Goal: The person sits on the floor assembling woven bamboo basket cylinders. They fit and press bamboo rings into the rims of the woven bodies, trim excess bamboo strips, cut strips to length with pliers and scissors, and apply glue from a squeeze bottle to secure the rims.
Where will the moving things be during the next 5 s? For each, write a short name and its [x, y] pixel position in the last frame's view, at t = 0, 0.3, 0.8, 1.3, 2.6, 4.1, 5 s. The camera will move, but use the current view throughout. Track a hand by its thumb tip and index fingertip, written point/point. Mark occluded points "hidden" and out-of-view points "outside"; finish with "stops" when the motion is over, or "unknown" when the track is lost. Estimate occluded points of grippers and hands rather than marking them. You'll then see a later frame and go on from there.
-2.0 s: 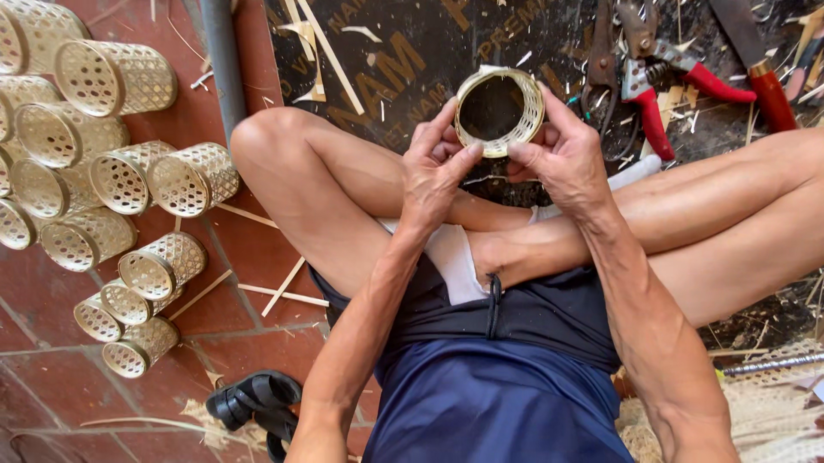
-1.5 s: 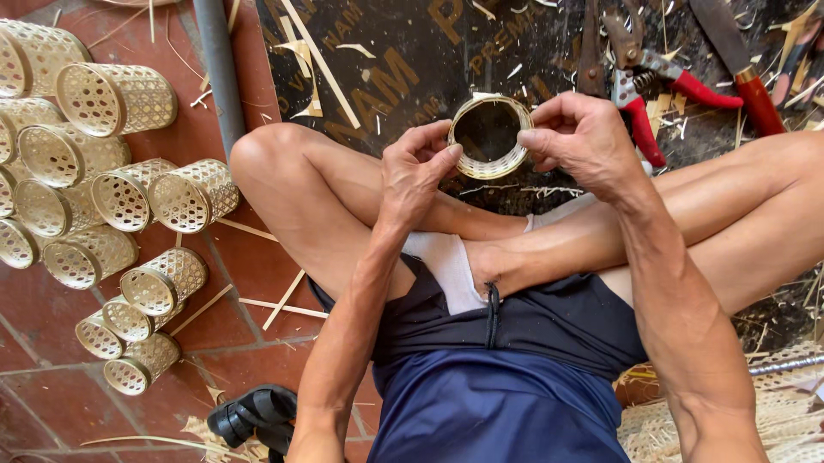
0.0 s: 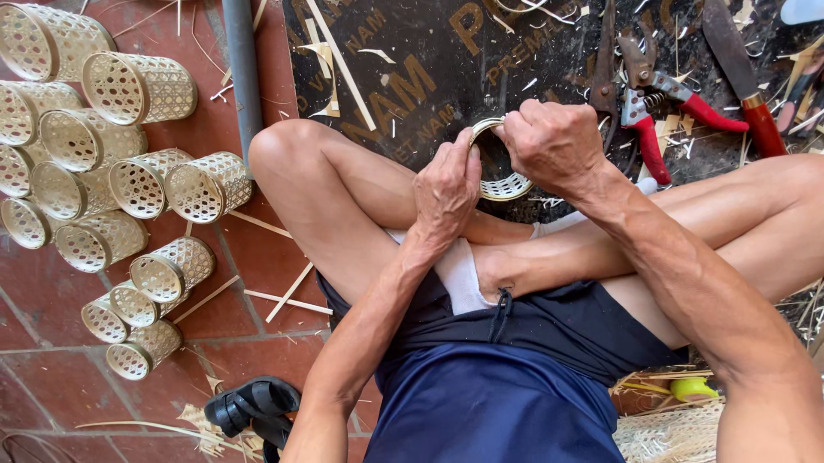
open-ended woven bamboo cylinder: [500, 159] [506, 170] [508, 178] [515, 192] [517, 149] [485, 162] [478, 207]
left hand: [475, 149]/[470, 126] [475, 159]/[462, 131] [496, 152]/[499, 137] [501, 168]/[502, 158] [485, 188]/[465, 154] [476, 175]/[463, 98] [466, 207]/[453, 159]
right hand: [496, 131]/[521, 137] [534, 141]/[549, 119] [519, 147]/[522, 138] [517, 160]/[524, 154] [570, 166]/[562, 157] [536, 158]/[537, 120] [481, 220]/[498, 165]

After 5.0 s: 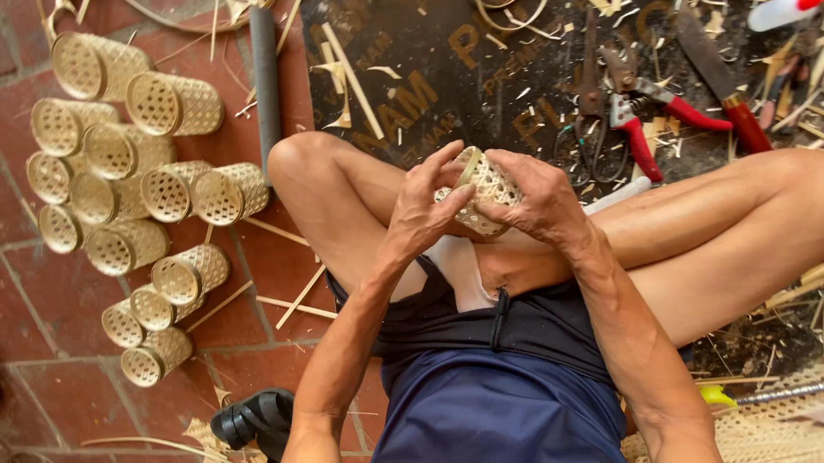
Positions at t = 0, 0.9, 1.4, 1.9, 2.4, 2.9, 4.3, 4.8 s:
open-ended woven bamboo cylinder: [479, 190] [471, 178] [482, 170] [480, 149] [479, 137] [482, 135] [531, 138] [531, 138]
left hand: [468, 190]/[454, 147] [465, 166]/[456, 125] [475, 155]/[461, 100] [445, 150]/[429, 123] [453, 135]/[450, 123] [457, 144]/[452, 125] [415, 158]/[421, 142] [427, 160]/[434, 151]
right hand: [482, 203]/[496, 149] [472, 197]/[495, 146] [492, 172]/[503, 130] [533, 136]/[533, 127] [514, 127]/[514, 123] [513, 133]/[513, 123] outside outside

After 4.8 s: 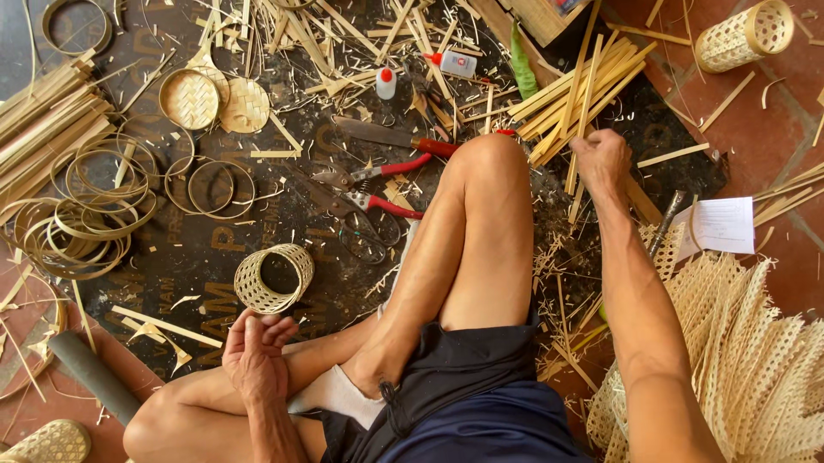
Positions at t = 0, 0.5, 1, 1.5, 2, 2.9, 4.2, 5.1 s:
knife with red handle: [407, 139] [407, 139] [407, 139] [407, 139] [368, 118] [293, 337] [314, 346] [351, 366]
thin bamboo strip: [583, 113] [586, 126] [594, 144] [576, 130] [265, 297] [287, 289] [269, 303] [270, 345]
left hand: [251, 320]/[255, 308] [286, 304]/[265, 282] [293, 306]/[282, 286] [306, 274]/[305, 254] [257, 303]/[233, 286] [256, 313]/[230, 300] [257, 326]/[235, 322] [240, 363]/[208, 361]
right hand: [578, 143]/[581, 145] [580, 152]/[579, 151] [578, 170]/[583, 167] [576, 176]/[569, 182] [380, 120]/[388, 113] [267, 334]/[239, 301] [293, 356]/[259, 324] [336, 394]/[299, 345]

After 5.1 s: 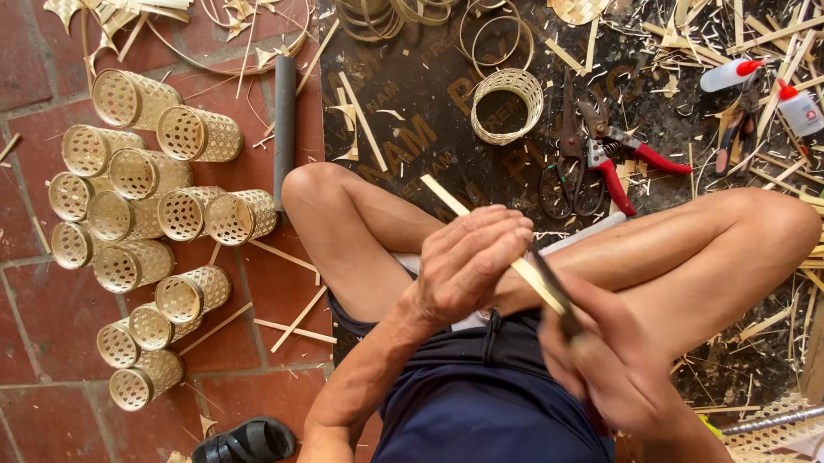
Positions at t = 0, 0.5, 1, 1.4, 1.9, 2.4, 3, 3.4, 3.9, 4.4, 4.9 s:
knife with red handle: [569, 324] [553, 323] [549, 332] [512, 282] [621, 76] [641, 94] stops
grey plastic pipe: [285, 131] [285, 131] [285, 131] [285, 131] [285, 131] [285, 131] [275, 122] [437, 130] [542, 272] [507, 228] [505, 262]
thin bamboo strip: [496, 244] [579, 301] [520, 274] [354, 322] [389, 94] [500, 134] [574, 161] [589, 196] [571, 226] [537, 242] [523, 253]
thin split bamboo strip: hidden [617, 296] [551, 235] [360, 329] [386, 98] [398, 90] stops
left hand: [521, 249]/[521, 231] [512, 258]/[520, 239] [499, 254]/[501, 225] [474, 224]/[462, 211] [406, 88]/[408, 110] [472, 149]/[475, 148] [286, 119]/[268, 106] [454, 179]/[425, 129] [500, 284]/[523, 274] [473, 237]/[507, 242] [519, 283]/[526, 236]
right hand: [571, 341]/[551, 272] [565, 322]/[534, 248] [528, 282]/[508, 232] [501, 256]/[503, 202] [611, 81]/[634, 30] [533, 141]/[526, 119] [626, 164]/[601, 161] [642, 208]/[611, 198] [609, 164]/[586, 157] [609, 259]/[582, 245] [538, 264]/[534, 254]

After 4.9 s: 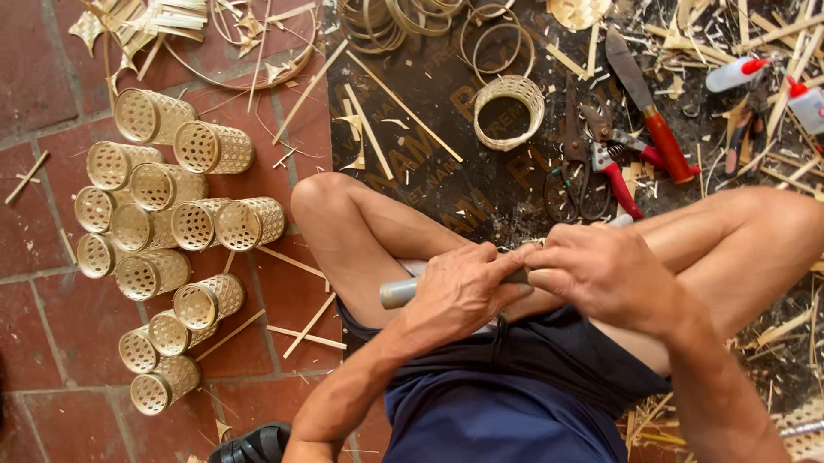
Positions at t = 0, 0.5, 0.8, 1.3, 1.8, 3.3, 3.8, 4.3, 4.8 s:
red-handled pruning shears: [615, 150] [615, 150] [615, 150] [615, 150] [615, 150] [620, 149] [535, 267] [537, 269] [545, 273]
grey plastic pipe: [505, 273] [514, 257] [544, 320] [510, 305] [465, 261] [279, 154] stops
thin bamboo strip: [525, 262] [533, 253] [545, 320] [506, 300] [468, 300] [439, 203] [418, 204] [424, 205] [433, 210]
left hand: [522, 292]/[529, 245] [531, 269]/[523, 222] [524, 324]/[552, 308] [487, 292]/[509, 300] [429, 288]/[435, 251] [468, 222]/[466, 214] [468, 225]/[463, 215] [469, 229]/[462, 218] [474, 236]/[467, 225]
right hand: [539, 274]/[535, 263] [561, 272]/[556, 258] [558, 340]/[560, 271] [516, 305]/[508, 261] [497, 229]/[493, 204] [606, 175]/[612, 148] [538, 280]/[531, 217] [540, 286]/[530, 222] [550, 280]/[541, 235]

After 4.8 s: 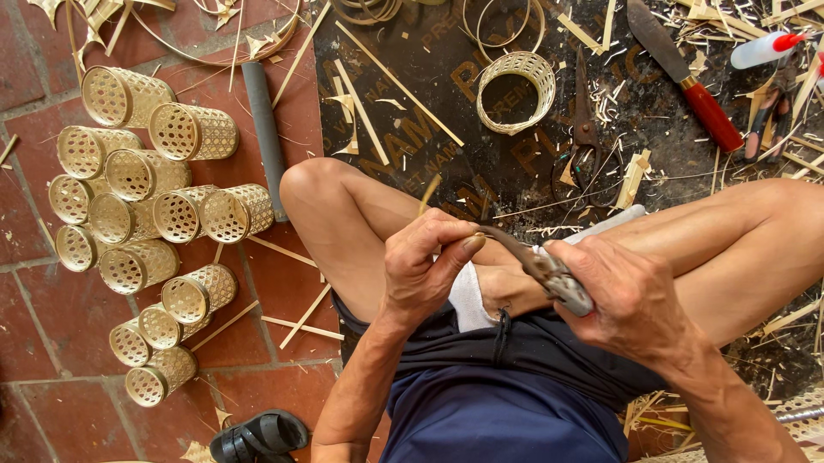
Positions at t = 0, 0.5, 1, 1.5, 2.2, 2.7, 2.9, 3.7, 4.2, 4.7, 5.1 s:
red-handled pruning shears: [556, 278] [628, 130] [635, 121] stops
thin bamboo strip: [435, 212] [454, 242] [532, 205] [520, 53] [519, 48] [527, 62] [537, 108] [568, 175] [527, 68] stops
left hand: [480, 240]/[473, 229] [360, 251]/[372, 254] [379, 204]/[400, 195] [520, 150]/[518, 132] [525, 110]/[514, 112] [514, 111]/[513, 105] [469, 134]/[485, 135] [439, 137]/[456, 125] [501, 151]/[517, 133] [515, 141]/[516, 129] [511, 147]/[520, 130]
right hand: [560, 285]/[553, 239] [620, 153]/[660, 105] [692, 203]/[648, 183] [550, 137]/[547, 117] [537, 139]/[539, 117] [553, 116]/[563, 92] [635, 57]/[678, 14] [693, 124]/[691, 93] [539, 154]/[545, 138] [546, 155]/[544, 146] [544, 155]/[541, 143]

